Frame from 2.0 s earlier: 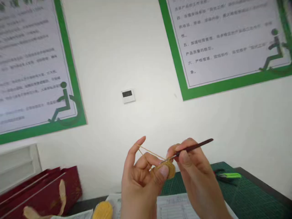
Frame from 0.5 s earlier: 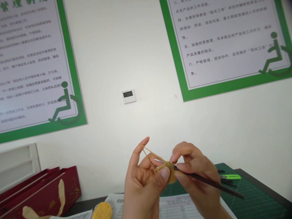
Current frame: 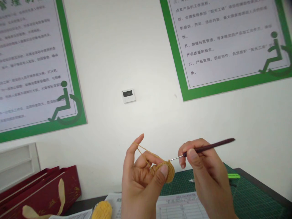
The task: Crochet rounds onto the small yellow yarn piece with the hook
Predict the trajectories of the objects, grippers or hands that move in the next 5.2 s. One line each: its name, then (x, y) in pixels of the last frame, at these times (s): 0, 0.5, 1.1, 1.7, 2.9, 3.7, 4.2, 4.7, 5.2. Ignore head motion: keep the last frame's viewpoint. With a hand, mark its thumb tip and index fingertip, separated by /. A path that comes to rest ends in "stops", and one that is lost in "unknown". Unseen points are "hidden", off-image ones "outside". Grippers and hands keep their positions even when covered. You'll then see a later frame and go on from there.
crochet hook with dark red handle: (202, 149) (183, 153) (191, 151) (190, 148) (208, 182) (186, 146) (203, 178) (199, 192) (212, 183)
small round yellow crochet piece: (168, 172) (167, 173) (166, 182) (167, 174) (170, 176) (168, 172) (168, 172) (168, 178) (169, 180)
left hand: (167, 160)/(141, 136) (167, 162)/(143, 136) (167, 171)/(156, 139) (167, 162)/(149, 139) (173, 169)/(154, 140) (167, 160)/(148, 137) (166, 161)/(149, 138) (169, 166)/(154, 138) (170, 169)/(155, 139)
right hand: (189, 149)/(185, 156) (174, 150)/(175, 158) (193, 149)/(186, 157) (186, 148)/(181, 152) (178, 171)/(177, 171) (183, 142)/(181, 155) (175, 165)/(174, 165) (175, 174)/(172, 175) (180, 173)/(175, 170)

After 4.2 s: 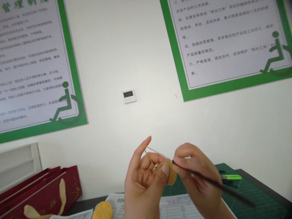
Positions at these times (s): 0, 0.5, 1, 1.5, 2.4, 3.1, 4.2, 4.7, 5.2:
crochet hook with dark red handle: (205, 179) (201, 192) (215, 184) (202, 156) (197, 149) (221, 160) (221, 166) (184, 153) (203, 167)
small round yellow crochet piece: (170, 173) (170, 179) (171, 180) (168, 180) (171, 174) (169, 171) (168, 171) (169, 173) (170, 180)
left hand: (168, 161)/(151, 138) (171, 166)/(156, 139) (172, 169)/(157, 139) (169, 169)/(160, 141) (171, 164)/(154, 140) (170, 162)/(154, 141) (170, 162)/(150, 139) (171, 162)/(154, 140) (172, 169)/(157, 140)
right hand: (176, 166)/(176, 166) (177, 175)/(174, 175) (182, 174)/(178, 170) (194, 159)/(189, 159) (188, 152)/(183, 155) (190, 161)/(185, 161) (191, 162)/(188, 162) (177, 150)/(178, 160) (184, 164)/(180, 164)

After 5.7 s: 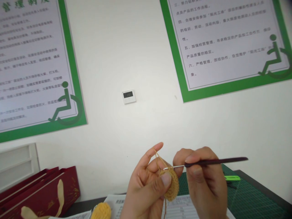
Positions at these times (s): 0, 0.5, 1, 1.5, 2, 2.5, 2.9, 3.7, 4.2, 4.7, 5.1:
crochet hook with dark red handle: (205, 163) (183, 154) (199, 149) (223, 161) (223, 193) (199, 192) (200, 152) (208, 177) (183, 154) (197, 150) (210, 153)
small round yellow crochet piece: (171, 184) (172, 179) (173, 178) (172, 176) (173, 181) (171, 174) (171, 177) (174, 183) (173, 177) (171, 175) (170, 175)
left hand: (173, 174)/(162, 143) (173, 169)/(159, 146) (172, 169)/(158, 146) (174, 167)/(158, 146) (174, 171)/(159, 146) (173, 165)/(155, 141) (171, 166)/(156, 143) (176, 172)/(166, 146) (175, 167)/(164, 150) (173, 166)/(159, 146) (173, 165)/(159, 146)
right hand: (196, 165)/(190, 166) (180, 148)/(177, 162) (195, 149)/(188, 154) (195, 163)/(191, 164) (182, 180)/(181, 177) (178, 178)/(176, 179) (192, 146)/(189, 160) (188, 173)/(187, 170) (182, 146)/(179, 160) (192, 151)/(185, 155) (195, 158)/(188, 158)

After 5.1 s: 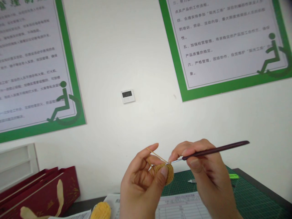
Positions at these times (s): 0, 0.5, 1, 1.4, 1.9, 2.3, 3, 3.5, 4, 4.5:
crochet hook with dark red handle: (207, 152) (221, 193) (192, 191) (188, 150) (183, 177) (185, 152) (194, 148) (211, 193) (193, 188) (193, 148)
small round yellow crochet piece: (167, 174) (167, 176) (167, 173) (168, 178) (168, 182) (169, 179) (166, 175) (166, 174) (164, 172) (167, 177)
left hand: (170, 164)/(156, 146) (170, 167)/(157, 146) (170, 164)/(152, 140) (167, 165)/(155, 142) (172, 169)/(162, 144) (172, 167)/(160, 146) (168, 164)/(157, 146) (170, 165)/(155, 146) (167, 163)/(146, 139) (168, 164)/(152, 140)
right hand: (191, 157)/(185, 157) (182, 178)/(178, 177) (174, 178)/(171, 179) (184, 143)/(184, 161) (175, 177)/(173, 183) (186, 144)/(183, 162) (189, 150)/(183, 153) (176, 175)/(173, 178) (175, 172)/(172, 173) (187, 143)/(185, 160)

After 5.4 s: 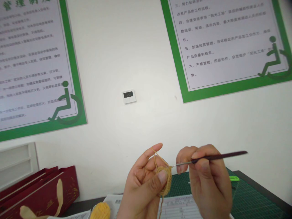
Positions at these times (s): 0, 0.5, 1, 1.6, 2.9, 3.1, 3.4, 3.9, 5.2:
crochet hook with dark red handle: (208, 158) (191, 156) (202, 149) (218, 194) (183, 156) (185, 179) (212, 163) (191, 154) (226, 187)
small round yellow crochet piece: (165, 181) (167, 174) (169, 174) (169, 172) (166, 172) (168, 174) (167, 181) (168, 173) (169, 173)
left hand: (171, 170)/(161, 144) (170, 164)/(155, 142) (171, 165)/(155, 142) (171, 166)/(157, 143) (170, 163)/(155, 142) (170, 164)/(155, 142) (170, 171)/(163, 145) (173, 164)/(161, 147) (173, 165)/(161, 147)
right hand: (201, 158)/(195, 161) (182, 157)/(179, 158) (195, 153)/(189, 155) (192, 183)/(182, 182) (174, 150)/(178, 162) (173, 171)/(172, 181) (201, 163)/(198, 163) (185, 154)/(180, 156) (189, 173)/(183, 172)

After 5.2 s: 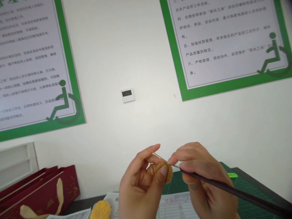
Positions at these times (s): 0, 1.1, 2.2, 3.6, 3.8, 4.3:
crochet hook with dark red handle: (224, 187) (214, 158) (182, 152) (180, 153) (186, 159) (178, 152)
small round yellow crochet piece: (166, 172) (166, 173) (163, 180) (164, 168) (161, 164) (164, 163)
left hand: (170, 165)/(158, 146) (169, 163)/(154, 141) (169, 171)/(162, 151) (163, 160)/(150, 143) (159, 157)/(146, 142) (168, 164)/(145, 137)
right hand: (186, 172)/(180, 172) (194, 154)/(188, 159) (181, 144)/(182, 165) (169, 154)/(167, 156) (167, 155)/(167, 157) (170, 151)/(167, 152)

